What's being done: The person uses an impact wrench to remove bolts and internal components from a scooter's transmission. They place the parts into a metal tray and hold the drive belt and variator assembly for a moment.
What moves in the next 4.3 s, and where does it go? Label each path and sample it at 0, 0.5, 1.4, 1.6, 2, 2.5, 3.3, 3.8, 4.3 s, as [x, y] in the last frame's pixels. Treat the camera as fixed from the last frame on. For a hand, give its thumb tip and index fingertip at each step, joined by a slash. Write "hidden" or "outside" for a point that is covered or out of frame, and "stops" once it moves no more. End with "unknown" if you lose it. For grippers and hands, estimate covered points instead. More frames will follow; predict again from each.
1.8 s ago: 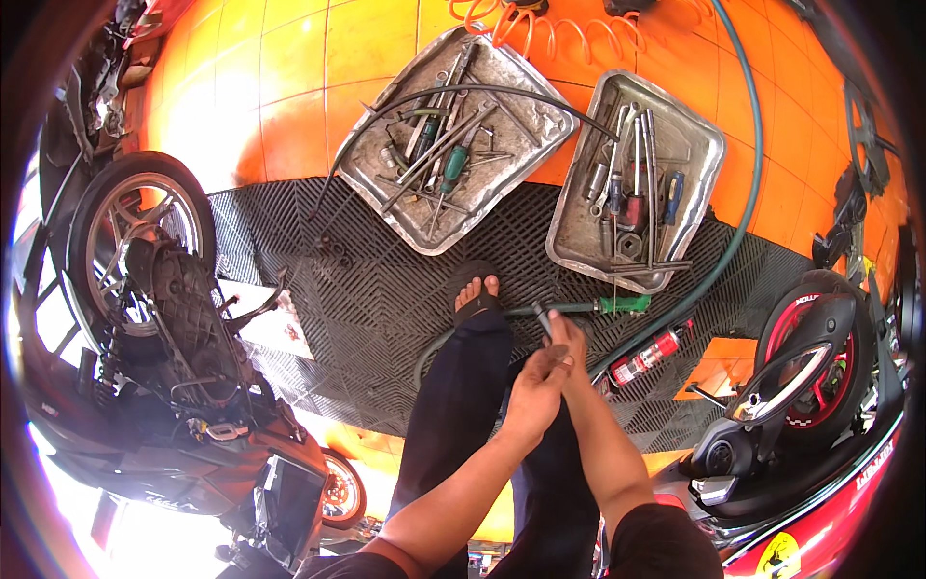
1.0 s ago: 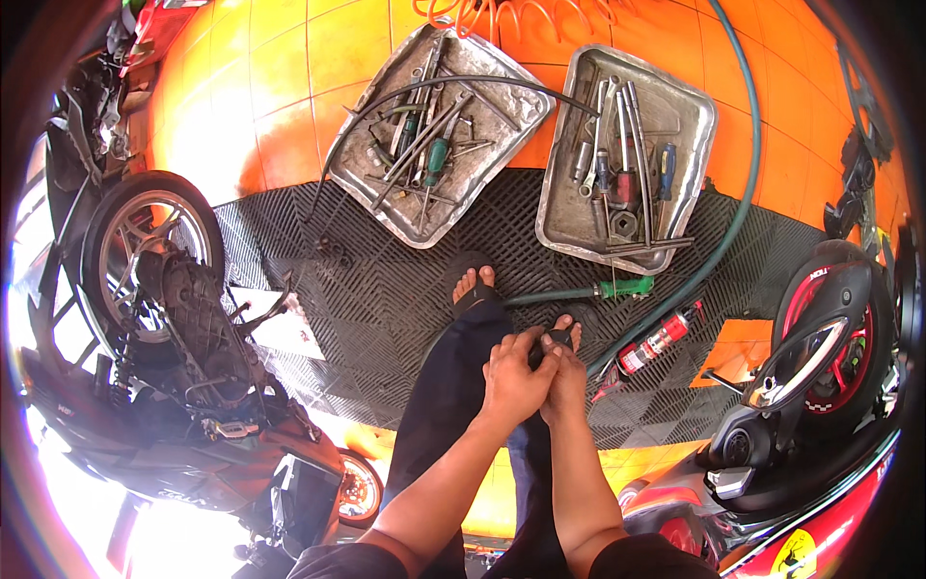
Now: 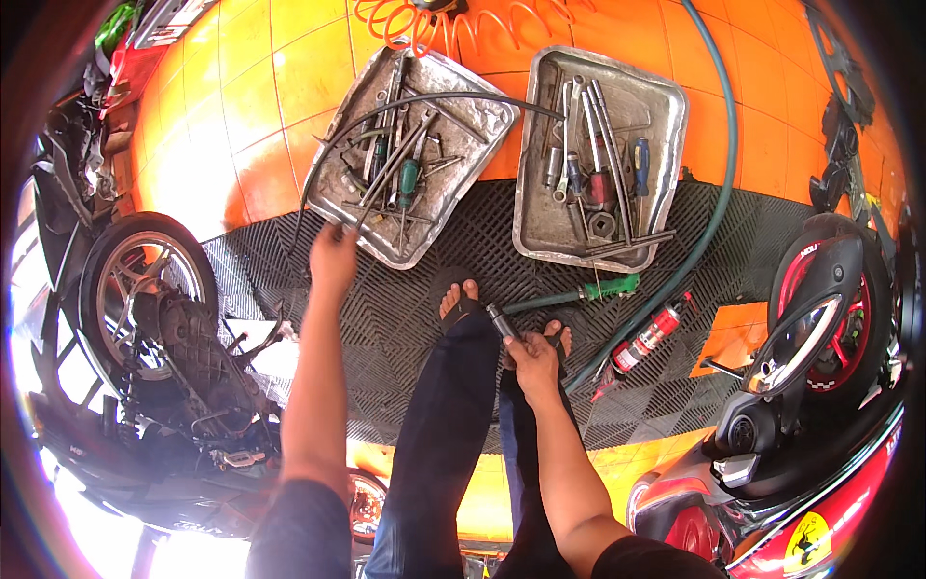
large metal tool tray: [600, 159] [600, 159] [600, 159] [600, 159] [600, 159] [600, 159] [600, 159] [603, 201] [553, 514]
dark deep socket: [501, 321] [452, 232] [423, 187] [423, 187] [423, 187] [423, 187] [423, 187] [423, 187] hidden
short steel socket: [353, 179] hidden hidden hidden [347, 132] [513, 262] hidden hidden hidden
long steel socket: hidden hidden [338, 126] [365, 127] [328, 130] [522, 265] hidden hidden hidden
steel extension bar: hidden hidden hidden hidden [532, 274] [570, 247] hidden hidden hidden
left hand: [347, 231]/[336, 225] [343, 197]/[330, 197] [361, 125]/[347, 124] [370, 126]/[352, 130] [341, 119]/[340, 123] [528, 245]/[535, 233] [560, 199]/[524, 160] [502, 210]/[504, 205] [439, 524]/[443, 497]
right hand: [504, 338]/[509, 338] [452, 248]/[466, 238] [508, 359]/[515, 355] [515, 325]/[519, 327] [535, 281]/[538, 282] [579, 307]/[582, 303] [663, 201]/[673, 200] [655, 240]/[665, 243] [694, 478]/[715, 448]

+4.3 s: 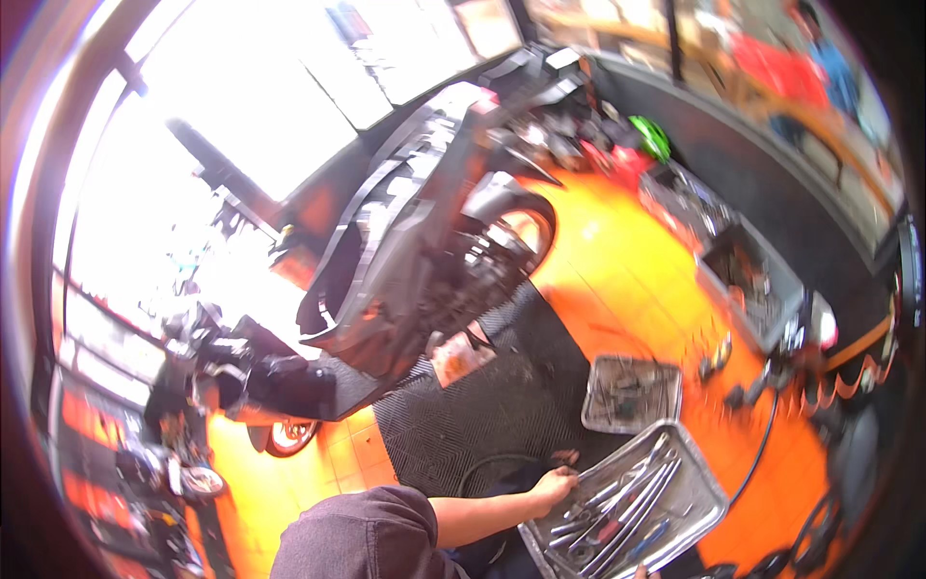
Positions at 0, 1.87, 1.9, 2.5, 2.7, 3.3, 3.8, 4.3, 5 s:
large metal tool tray: [625, 507] outside outside hidden hidden hidden hidden hidden hidden
left hand: [574, 482]/[576, 480] outside outside unknown
right hand: [639, 565]/[644, 572] outside outside outside unknown

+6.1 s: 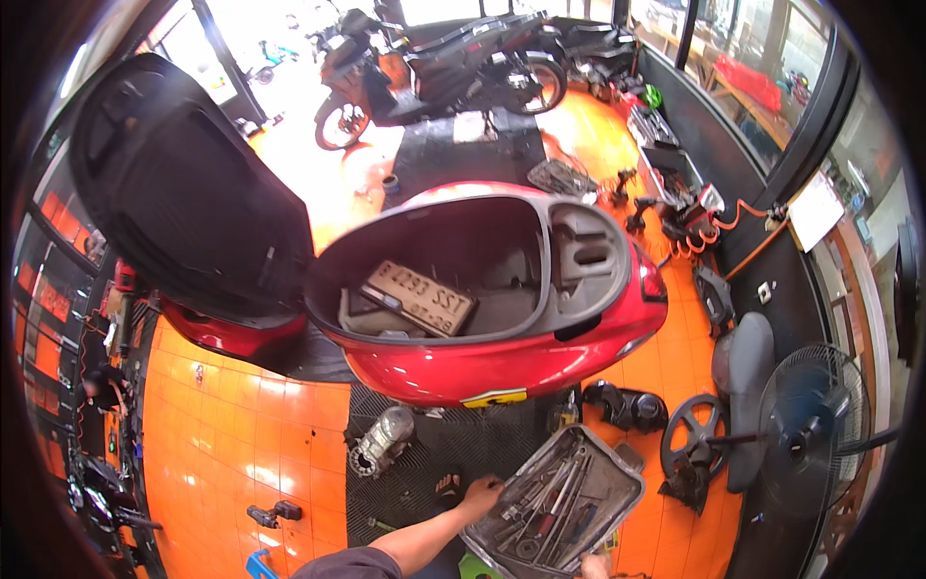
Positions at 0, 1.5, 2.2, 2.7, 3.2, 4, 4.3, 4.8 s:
large metal tool tray: [556, 504] [508, 469] stops
yellow and black impact wrench: [569, 410] [569, 410] [569, 410] [571, 413] [569, 405] [479, 495] [474, 509] [597, 496]
left hand: [503, 484]/[502, 483] [525, 452]/[524, 440] [472, 495]/[468, 475] [479, 498]/[474, 482] [467, 479]/[461, 461] [446, 466]/[455, 472] [430, 490]/[449, 495] [488, 451]/[489, 454]
right hand: [583, 555]/[589, 550] [492, 475]/[494, 465] [523, 482]/[529, 477] [562, 427]/[589, 424] [557, 423]/[576, 420] [489, 538]/[510, 507] [485, 537]/[490, 513] [573, 517]/[587, 505]

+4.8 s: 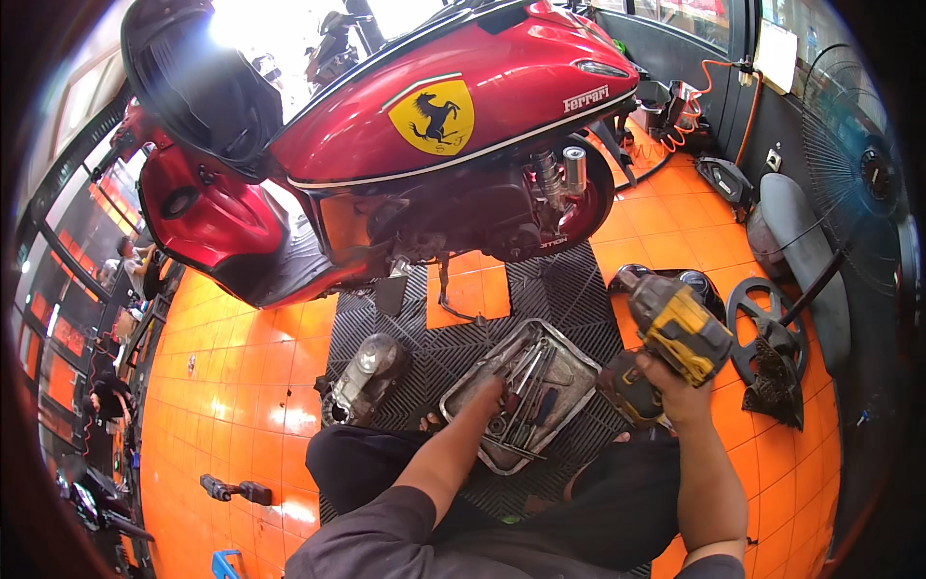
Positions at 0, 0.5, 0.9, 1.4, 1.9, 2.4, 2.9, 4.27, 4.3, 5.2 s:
large metal tool tray: [522, 394] [522, 394] [539, 395] [578, 399] [618, 380] stops
yellow and black impact wrench: [671, 333] [750, 334] [754, 345] [753, 332] [743, 332] [748, 331] [679, 304] [537, 317] [538, 315] [527, 303]
short steel socket: hidden hidden hidden hidden hidden [590, 375] [571, 326] [529, 278] [531, 275] [526, 266]
left hand: [506, 379]/[508, 385] [481, 397]/[475, 398] [470, 414]/[452, 414] [499, 392]/[493, 393] [547, 398]/[538, 397] [589, 380]/[585, 366] [567, 312]/[575, 320] [520, 267]/[532, 277] [519, 264]/[532, 276] [495, 245]/[519, 262]
right hand: [641, 362]/[658, 336] [730, 338]/[739, 325] [733, 361]/[743, 347] [734, 344]/[738, 335] [726, 352]/[738, 340] [728, 354]/[740, 336] [661, 326]/[672, 304] [518, 324]/[529, 313] [519, 321]/[530, 311] [506, 306]/[526, 295]

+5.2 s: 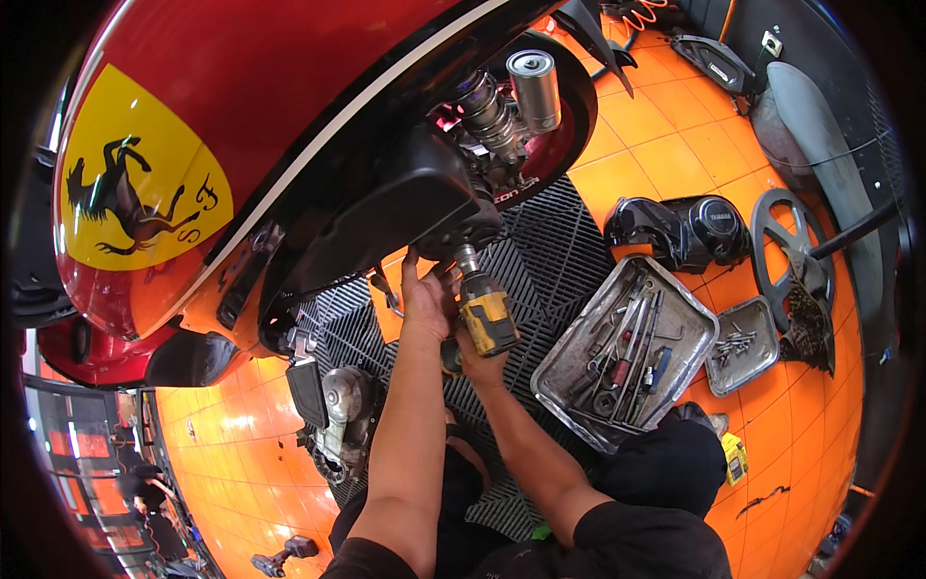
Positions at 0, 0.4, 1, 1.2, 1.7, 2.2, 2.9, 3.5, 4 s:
yellow and black impact wrench: [483, 313] [481, 312] [482, 314] [484, 314] [477, 338] [485, 398] [477, 390] stops
short steel socket: [466, 258] [466, 258] [466, 258] [467, 258] [470, 276] [478, 353] [709, 341] [710, 363] [713, 366]
left hand: [409, 247]/[454, 250] [412, 237]/[450, 248] [413, 236]/[447, 247] [414, 236]/[446, 247] [478, 289]/[482, 291] [486, 371]/[472, 335] [470, 386]/[464, 359] [468, 377]/[462, 358] [467, 373]/[457, 357]
right hand: [455, 329]/[478, 302] [456, 325]/[467, 307] [464, 328]/[472, 310] [462, 327]/[473, 308] [453, 359]/[487, 315] [490, 365]/[489, 350] [722, 338]/[712, 340] [708, 356]/[714, 361] [714, 362]/[713, 373]

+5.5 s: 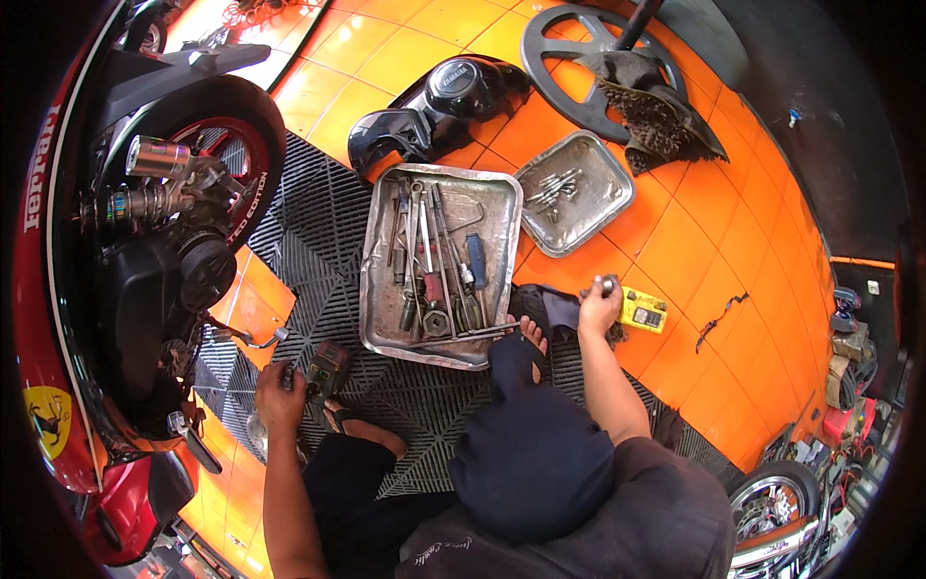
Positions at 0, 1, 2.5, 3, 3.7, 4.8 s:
yellow and black impact wrench: [314, 372] [316, 369] [293, 397] [293, 397] [293, 397] [298, 370]
short steel socket: [606, 287] [628, 274] hidden [534, 351] stops
long steel socket: hidden hidden hidden hidden [385, 309] [350, 274]
round black clutch bell: [207, 271] [207, 271] [206, 275] [233, 287] [332, 462] hidden
left hand: [295, 371]/[286, 364] [292, 370]/[282, 364] [232, 291]/[183, 292] [247, 311]/[209, 306] [351, 474]/[344, 479] [295, 376]/[282, 355]
right hand: [599, 275]/[605, 275] [627, 267]/[636, 263] [299, 240]/[321, 214] [236, 248]/[240, 270] [372, 317]/[377, 300] [351, 259]/[350, 248]

